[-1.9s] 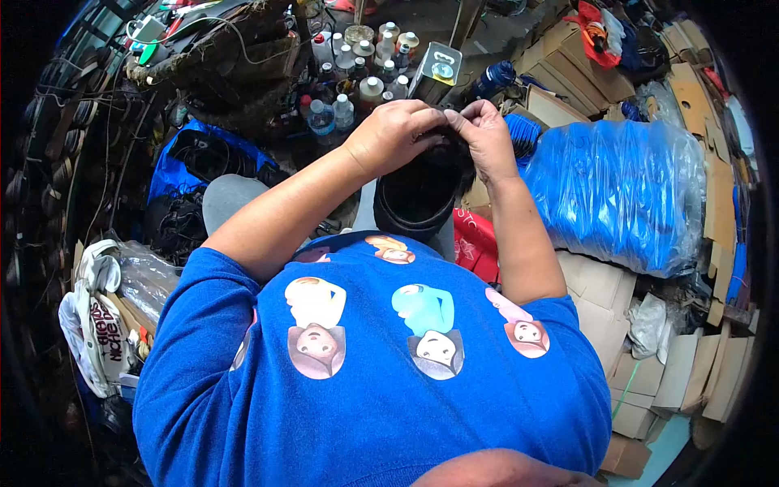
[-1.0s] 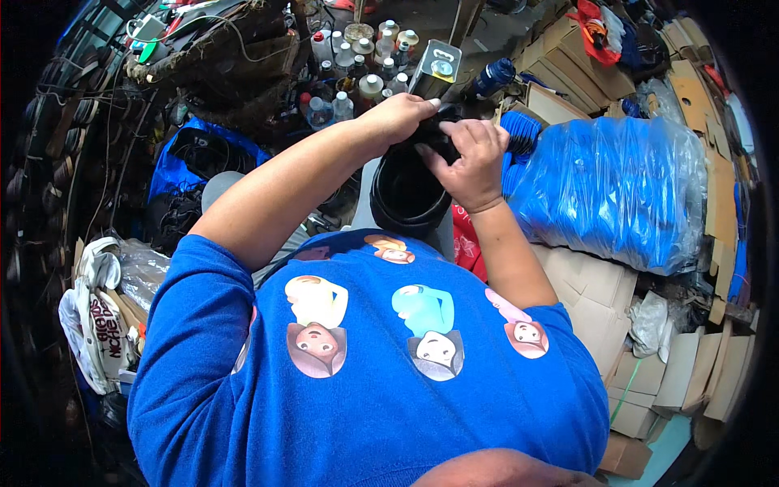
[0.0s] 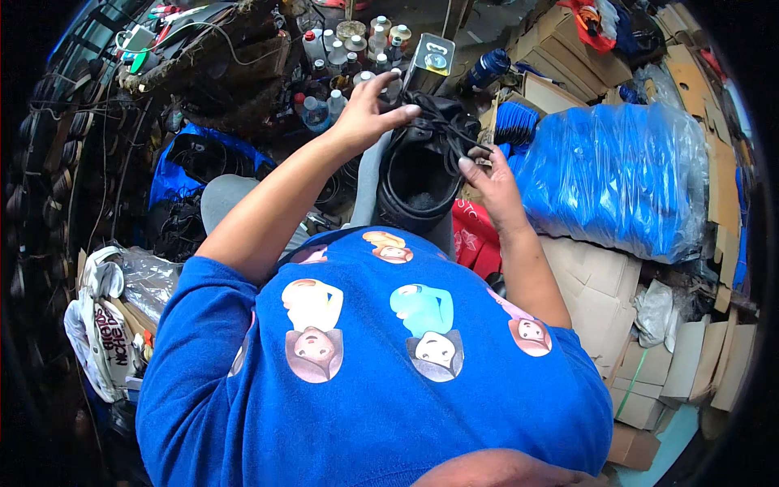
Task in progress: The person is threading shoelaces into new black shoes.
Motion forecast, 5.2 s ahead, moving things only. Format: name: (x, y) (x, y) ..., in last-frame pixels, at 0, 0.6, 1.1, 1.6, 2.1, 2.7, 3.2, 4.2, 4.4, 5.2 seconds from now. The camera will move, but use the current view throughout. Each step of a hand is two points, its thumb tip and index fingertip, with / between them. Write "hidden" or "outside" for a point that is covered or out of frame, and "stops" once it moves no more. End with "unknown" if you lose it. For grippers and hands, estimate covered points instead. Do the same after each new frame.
black lace-up shoe: (426, 158) (415, 154) (393, 157) (401, 155) (488, 158) (484, 132) (484, 132) (484, 132) (484, 132) hidden
bundle of black plastic strips: (694, 286) (694, 286) (694, 286) (694, 286) (694, 286) (694, 286) (694, 286) (695, 258) (692, 262) (576, 191)
left hand: (413, 111)/(393, 79) (413, 130)/(403, 111) (380, 78)/(390, 64) (410, 46)/(411, 37) (232, 153)/(226, 147) (217, 186)/(209, 191) (360, 124)/(357, 118) (460, 182)/(462, 176) (480, 182)/(483, 176) (592, 204)/(594, 195)
right hand: (470, 155)/(462, 161) (429, 134)/(435, 117) (390, 145)/(414, 116) (400, 137)/(419, 113) (496, 144)/(506, 136) (453, 169)/(460, 167) (550, 195)/(549, 195) (688, 258)/(688, 261) (692, 262)/(694, 262) (576, 220)/(574, 213)

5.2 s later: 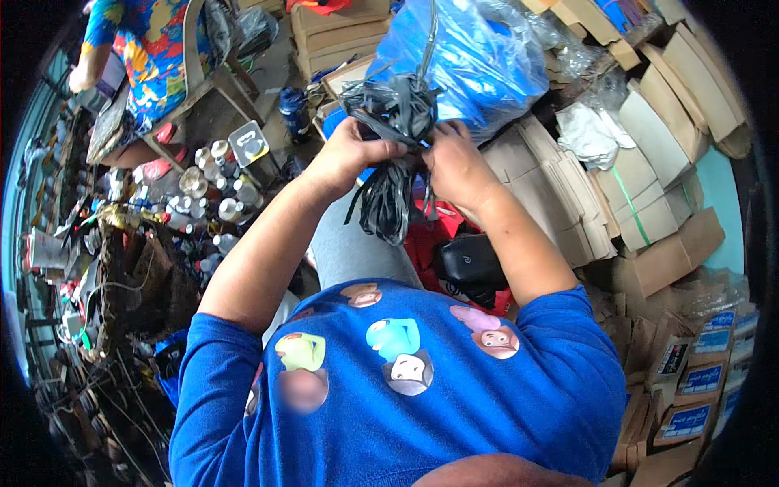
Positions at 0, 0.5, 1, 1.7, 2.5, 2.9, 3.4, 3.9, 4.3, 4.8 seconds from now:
bundle of black plastic strips: (394, 146) (334, 145) (365, 154) (346, 164) (332, 183) (304, 188) (337, 213) (307, 221) (250, 238) (217, 268)
left hand: (403, 149)/(403, 136) (339, 126)/(335, 126) (341, 151)/(334, 135) (349, 156)/(323, 139) (354, 190)/(333, 159) (292, 208)/(301, 204) (300, 199)/(283, 167) (273, 197)/(289, 191) (243, 182)/(260, 179) (131, 195)/(147, 178)
right hand: (424, 161)/(420, 157) (405, 145)/(403, 132) (387, 144)/(374, 140) (363, 156)/(371, 148) (349, 153)/(343, 155) (366, 132)/(361, 139) (332, 154)/(323, 159) (341, 231)/(346, 188) (318, 246)/(306, 178) (270, 215)/(247, 193)

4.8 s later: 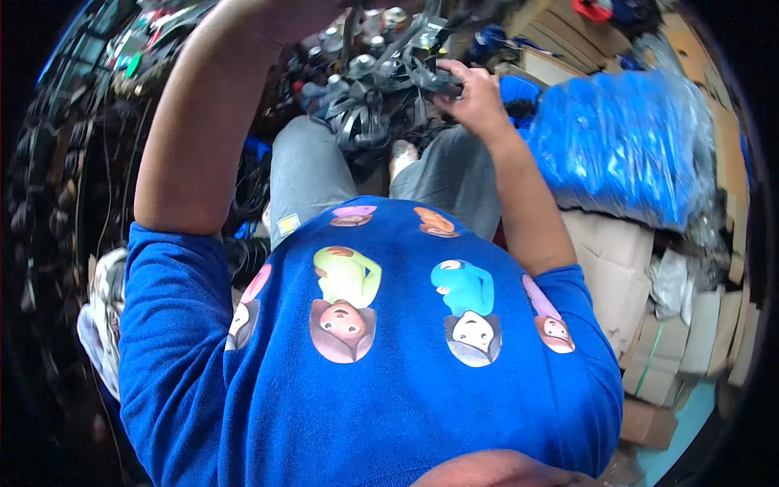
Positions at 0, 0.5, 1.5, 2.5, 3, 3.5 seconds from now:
bundle of black plastic strips: (387, 91) (312, 103) (260, 138) (232, 180) (199, 209) (176, 228)
left hand: outside (140, 119)/(144, 106) (178, 251)/(148, 230) (232, 192)/(233, 184) (179, 218)/(183, 207) (155, 226)/(156, 221)
right hand: (433, 100)/(433, 66) (349, 108)/(343, 76) (258, 124)/(251, 132) (246, 170)/(242, 153) (289, 71)/(294, 78) outside

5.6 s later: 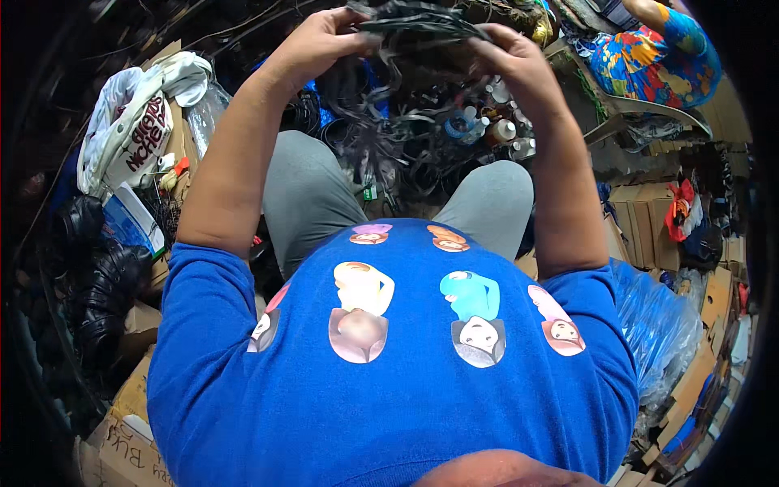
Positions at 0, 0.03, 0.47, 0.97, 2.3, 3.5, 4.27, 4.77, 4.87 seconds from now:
bundle of black plastic strips: (402, 67) (396, 80) (409, 130) (416, 140) (364, 142) stops
long knotted black plastic strip: hidden hidden hidden hidden (568, 102) (558, 173) (526, 149) (534, 108) (533, 110)
left hand: (376, 40)/(377, 30) (373, 46)/(370, 32) (329, 78)/(327, 74) (472, 64)/(479, 31) (393, 97)/(395, 98) (392, 136)/(390, 132) (339, 95)/(342, 96) (256, 16)/(261, 9) (250, 3)/(248, 2)
right hand: (467, 48)/(458, 27) (482, 45)/(473, 23) (626, 8)/outside outside unknown

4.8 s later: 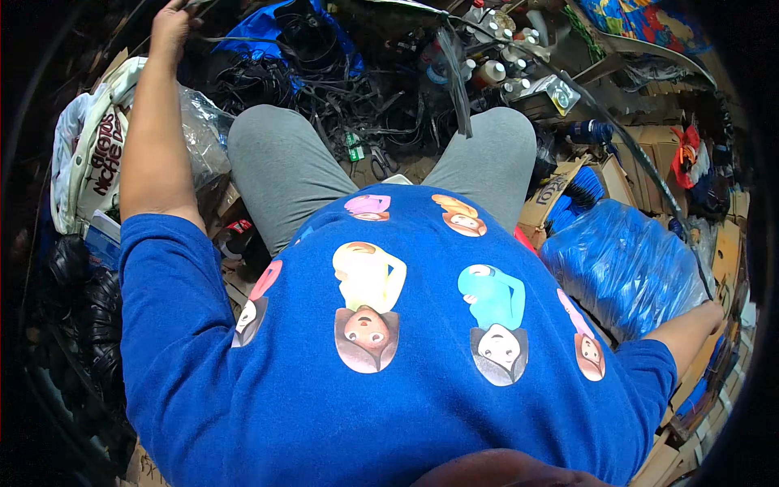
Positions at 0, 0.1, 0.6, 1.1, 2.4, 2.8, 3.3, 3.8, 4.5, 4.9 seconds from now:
long knotted black plastic strip: (523, 46) (523, 48) (396, 53) (425, 33) (438, 111) (431, 123) (414, 104) (408, 67) (414, 77) (409, 80)
blue-handled scissors: (380, 158) (380, 158) (380, 158) (380, 158) (380, 158) (383, 159) (388, 169) (410, 95) (399, 76) (395, 82)
left hand: (196, 1)/outside outside outside unknown
right hand: (719, 284)/(718, 282) (717, 285)/(716, 283) (656, 175)/(661, 167) (482, 94)/(469, 97) (390, 181)/(396, 173) (383, 177)/(392, 175) (388, 189)/(400, 187) (431, 121)/(412, 134) (414, 88)/(399, 104) (399, 94)/(400, 107)

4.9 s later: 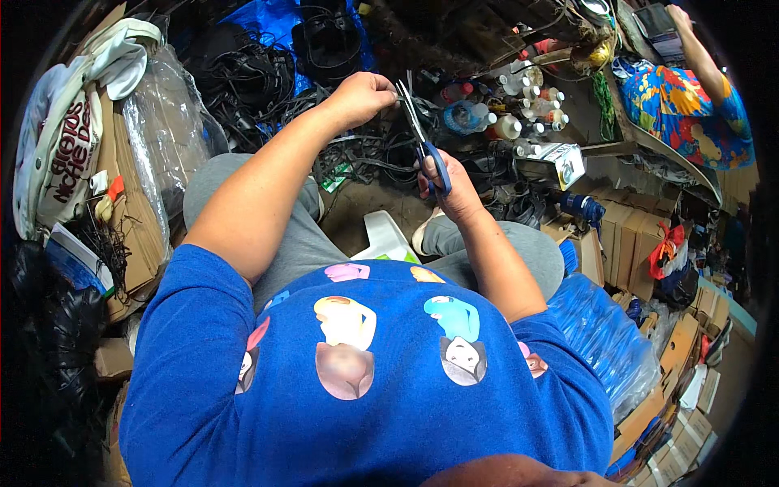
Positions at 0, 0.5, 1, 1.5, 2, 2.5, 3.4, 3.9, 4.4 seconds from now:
bundle of black plastic strips: (365, 149) (365, 149) (365, 149) (365, 149) (365, 149) (365, 149) (388, 148) (397, 133) (436, 144)
long knotted black plastic strip: (421, 112) (400, 126) (403, 123) (431, 93) (524, 243) (521, 196) (521, 196) (521, 196) hidden
blue-handled scissors: (424, 144) (396, 181) (393, 203) (385, 205) (385, 205) (385, 205) (385, 205) (385, 205) hidden
left hand: (395, 99)/(395, 104) (372, 85)/(369, 78) (387, 91)/(380, 82) (437, 69)/(437, 69) (361, 100)/(337, 57) (340, 139)/(322, 111) (432, 158)/(385, 132) (383, 142)/(376, 129) (388, 113)/(410, 100)
right hand: (423, 156)/(416, 164) (389, 189)/(398, 195) (394, 217)/(406, 214) (399, 134)/(399, 91) (668, 317)/(652, 310) (521, 384)/(519, 387) (536, 265)/(543, 260) (536, 258)/(543, 253) (506, 229)/(567, 195)

